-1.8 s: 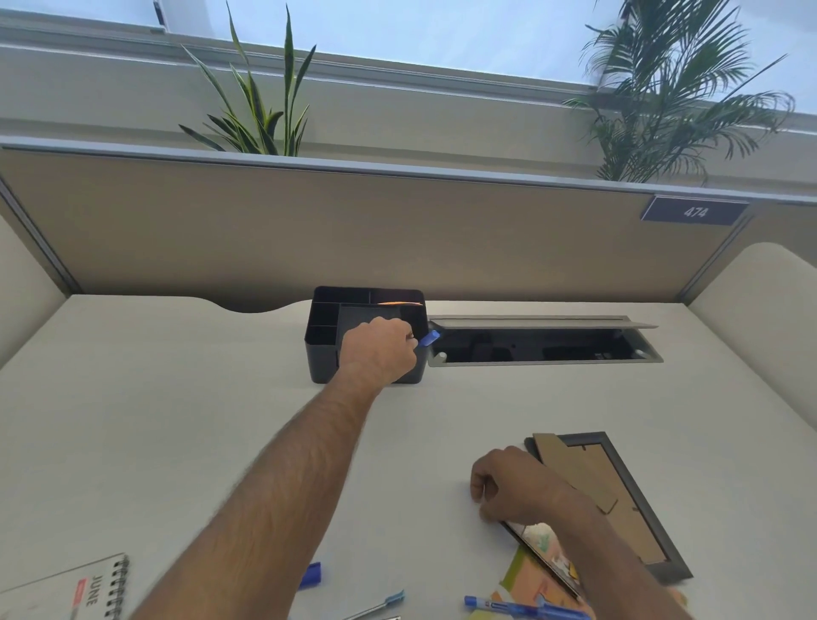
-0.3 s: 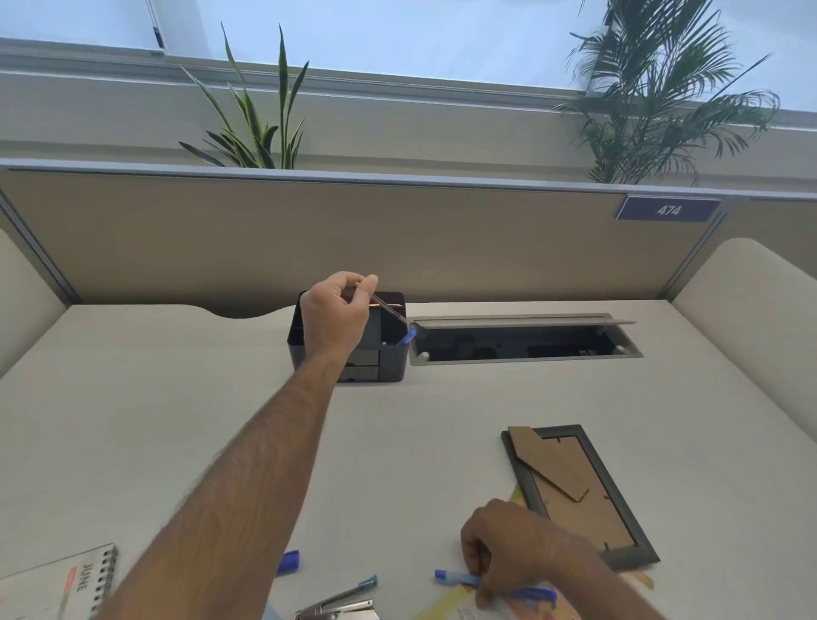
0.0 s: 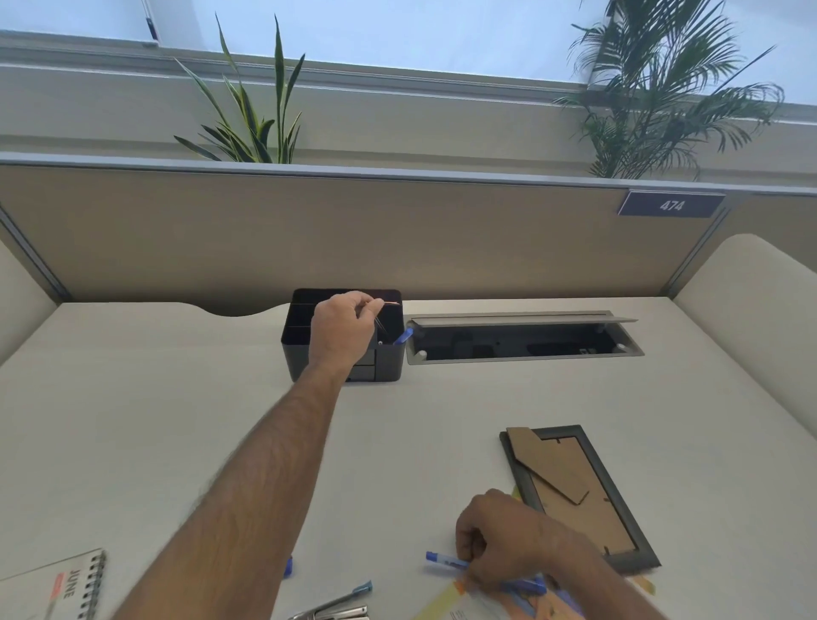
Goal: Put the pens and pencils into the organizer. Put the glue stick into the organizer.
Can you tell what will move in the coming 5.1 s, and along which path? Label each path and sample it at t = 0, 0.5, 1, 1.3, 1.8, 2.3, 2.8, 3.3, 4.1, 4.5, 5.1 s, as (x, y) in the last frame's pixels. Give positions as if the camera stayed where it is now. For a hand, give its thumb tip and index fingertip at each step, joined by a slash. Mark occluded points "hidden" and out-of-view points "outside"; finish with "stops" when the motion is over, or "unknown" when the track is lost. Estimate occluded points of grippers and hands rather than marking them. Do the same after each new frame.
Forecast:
blue ballpoint pen: (485, 573) (449, 442) (431, 375) (412, 351) (388, 326) (386, 334) (384, 341) stops
left hand: (376, 295)/(372, 301) (387, 326)/(385, 332) (439, 348)/(433, 341) (408, 315)/(406, 311) (390, 303)/(385, 297) (391, 335)/(390, 332) (380, 392)/(367, 363) (292, 475)/(265, 444) (276, 514)/(258, 479) (266, 534)/(269, 491) (280, 517)/(262, 489)
right hand: (469, 575)/(471, 565) (447, 437)/(443, 436) (427, 371)/(424, 362) (421, 383)/(434, 358) (422, 463)/(447, 417) (423, 465)/(446, 418) (424, 471)/(446, 422) (431, 509)/(453, 450) outside outside outside

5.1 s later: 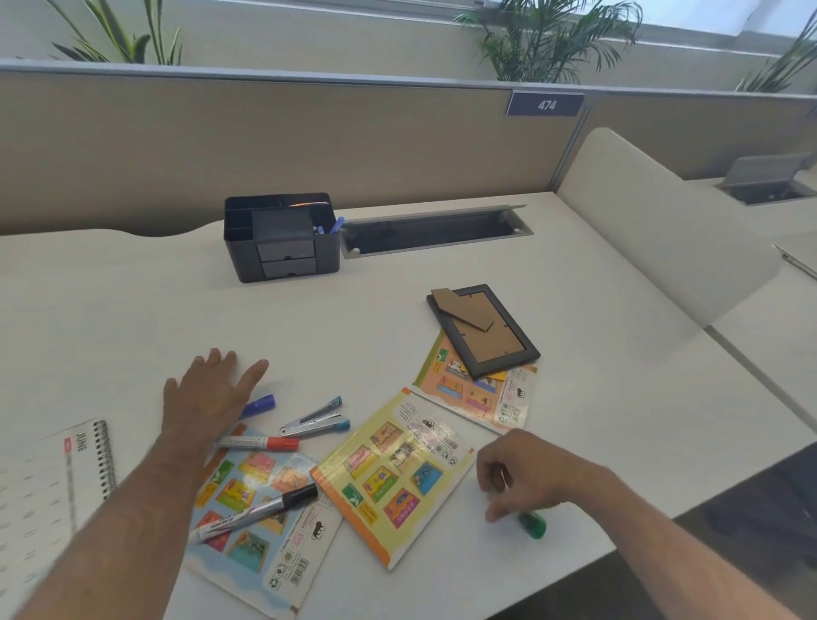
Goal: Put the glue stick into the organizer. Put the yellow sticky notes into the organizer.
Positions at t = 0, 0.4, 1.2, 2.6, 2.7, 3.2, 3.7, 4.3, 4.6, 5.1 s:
glue stick with green cap: (521, 509) (387, 402) (307, 293) (245, 243) stops
black picture frame: (483, 330) (483, 330) (483, 330) (483, 330) (483, 330) (484, 330) (495, 325) (505, 322) stops
yellow sticky notes: (485, 361) (485, 361) (485, 361) (485, 361) (485, 361) (485, 361) (485, 361) (485, 361) (476, 349) (449, 348)
left hand: (256, 372)/(235, 362) (256, 350)/(243, 353) (301, 286)/(290, 270) (244, 247)/(241, 235) (255, 259)/(250, 248) (306, 327)/(275, 302) stops
right hand: (486, 519)/(489, 495) (398, 389)/(405, 381) (340, 319)/(345, 315) (342, 346)/(352, 314) (348, 347)/(356, 312) (439, 330)/(479, 301) (453, 331)/(506, 293) (461, 337)/(462, 305) (470, 361)/(454, 323) (453, 328)/(449, 326)

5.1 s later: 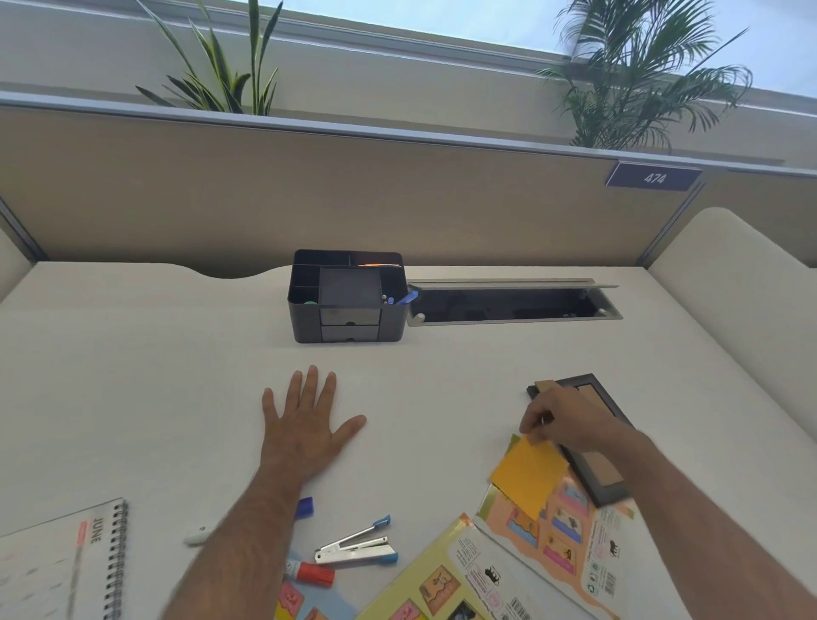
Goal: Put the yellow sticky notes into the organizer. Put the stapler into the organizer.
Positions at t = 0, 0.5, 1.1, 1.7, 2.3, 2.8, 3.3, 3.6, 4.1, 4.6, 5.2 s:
yellow sticky notes: (529, 476) (437, 380) (371, 230) (383, 258) (369, 264) stops
silver and blue stapler: (357, 547) (357, 547) (357, 547) (357, 547) (357, 547) (362, 542) (369, 495) (369, 428) (338, 275) (314, 266) (314, 272)
left hand: (359, 413)/(330, 372) (414, 382)/(415, 373) (340, 217)/(355, 209) (357, 252)/(367, 252) (359, 312)/(359, 305) (381, 561)/(367, 513) (365, 515)/(359, 498) (370, 455)/(365, 433) (290, 409)/(266, 371) stops
right hand: (530, 438)/(526, 437) (467, 384)/(464, 379) (434, 401)/(437, 387) (434, 403)/(437, 387) (418, 408)/(435, 371) (416, 439)/(437, 395) (406, 449)/(410, 426) (362, 460)/(363, 411) (322, 291)/(335, 257) (303, 284)/(309, 255) (299, 288)/(313, 264)

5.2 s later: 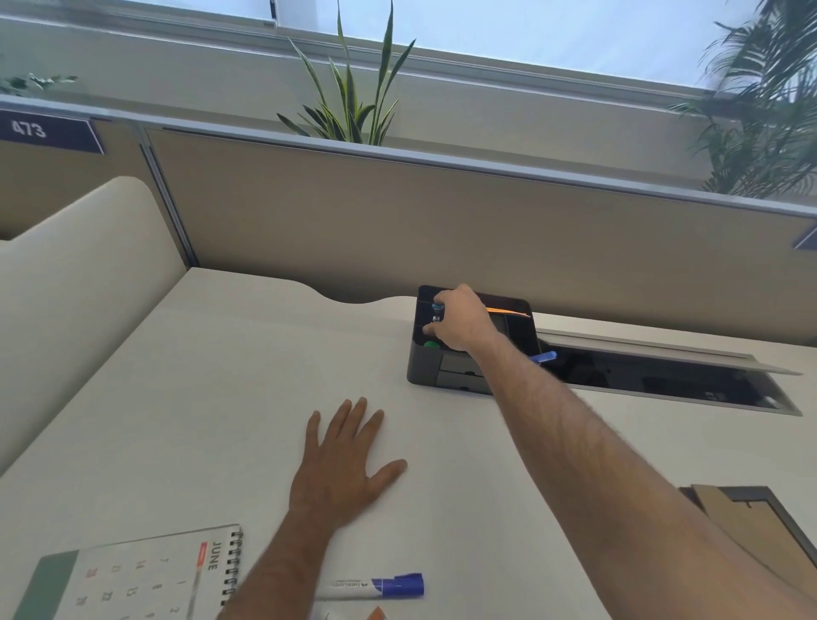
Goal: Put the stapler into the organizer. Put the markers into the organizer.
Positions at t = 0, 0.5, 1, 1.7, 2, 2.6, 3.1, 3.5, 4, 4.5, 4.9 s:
blue-capped marker: (364, 588) (364, 588) (396, 529) (482, 306) (480, 285) (473, 295) stops
red-capped marker: outside outside outside outside (393, 619) (422, 581) (420, 468) (441, 456) (487, 292) (465, 289) (460, 293)
left hand: (399, 459)/(377, 416) (418, 520)/(394, 510) (424, 546)/(409, 521) (447, 572)/(415, 530) outside (454, 593)/(438, 568) (458, 449)/(436, 442) (469, 468)/(424, 453) (415, 507)/(391, 454) stops
right hand: (423, 328)/(438, 304) (440, 348)/(441, 332) (459, 454)/(464, 443) (506, 286)/(511, 280) (489, 272)/(490, 262) (473, 297)/(472, 288) (427, 394)/(434, 386) (452, 424)/(454, 425) (503, 278)/(506, 275) (466, 279)/(466, 277) (469, 295)/(473, 288)

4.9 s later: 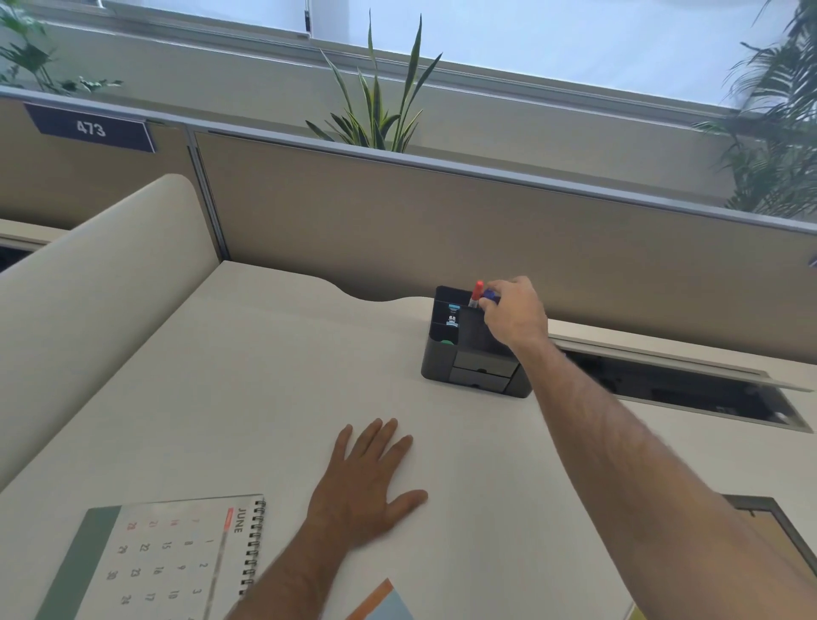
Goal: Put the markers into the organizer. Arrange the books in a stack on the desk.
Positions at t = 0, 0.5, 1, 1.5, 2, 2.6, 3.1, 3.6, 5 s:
red-capped marker: (476, 294) (442, 299) stops
black-capped marker: hidden hidden outside outside outside (465, 460) (494, 278) (480, 287) hidden
left hand: (421, 492)/(404, 445) (425, 488)/(405, 457) outside/(435, 612) outside outside (471, 472)/(448, 443) (437, 477)/(409, 439) (435, 475)/(408, 434) (424, 529)/(411, 468)
right hand: (484, 296)/(489, 290) (483, 457)/(494, 444) (492, 554)/(518, 494) (497, 566)/(521, 503) (503, 544)/(515, 502) (487, 448)/(487, 440) (502, 267)/(513, 251) (478, 283)/(479, 279) outside

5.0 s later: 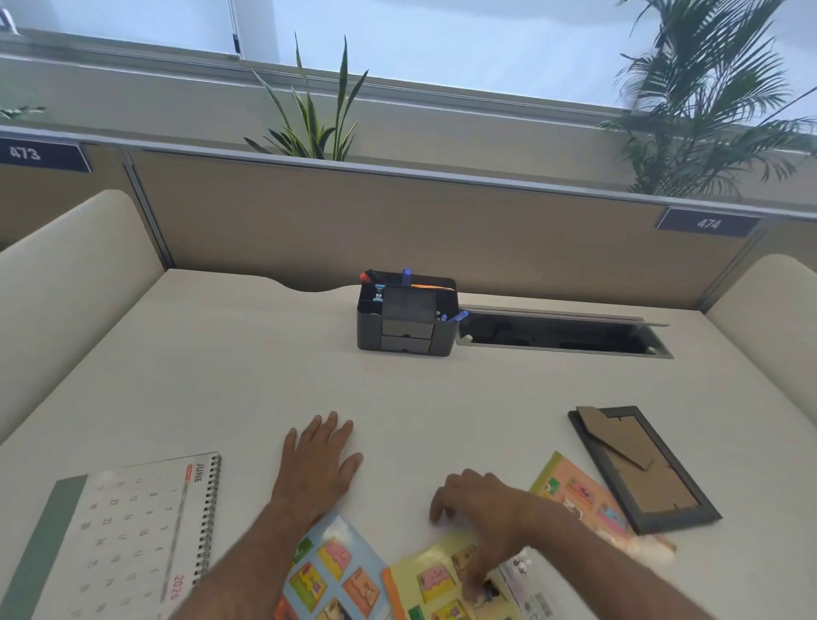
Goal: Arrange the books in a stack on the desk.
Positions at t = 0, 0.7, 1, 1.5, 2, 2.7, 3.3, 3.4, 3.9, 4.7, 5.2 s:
yellow and orange notebook: (466, 585) (445, 535) (441, 426) (427, 444) (457, 447) (485, 448) (493, 445) (492, 445) (469, 462) (425, 459) (401, 471)
blue and maroon notebook: (334, 579) (334, 579) (334, 579) (334, 579) (334, 579) (335, 587) (355, 446) (354, 435) (396, 415) (420, 450) (392, 460)
orange notebook with green spine: (590, 511) (590, 511) (590, 511) (590, 511) (590, 511) (590, 511) (590, 511) (590, 511) (590, 511) (590, 511) (579, 533)
left hand: (355, 453)/(348, 417) (349, 447)/(348, 444) (362, 427)/(365, 439) (419, 435)/(424, 422) (426, 549)/(412, 504) outside/(377, 549) (354, 487)/(352, 475) (347, 473)/(348, 465) (362, 442)/(358, 443) (408, 452)/(403, 443) (372, 464)/(377, 455)
right hand: (464, 592)/(436, 519) (457, 519)/(454, 498) (475, 433)/(462, 418) (444, 473)/(444, 442) (487, 481)/(484, 462) (514, 482)/(512, 470) (518, 477)/(520, 465) (516, 478)/(517, 466) (502, 485)/(494, 468) (470, 462)/(453, 458) (548, 532)/(567, 489)

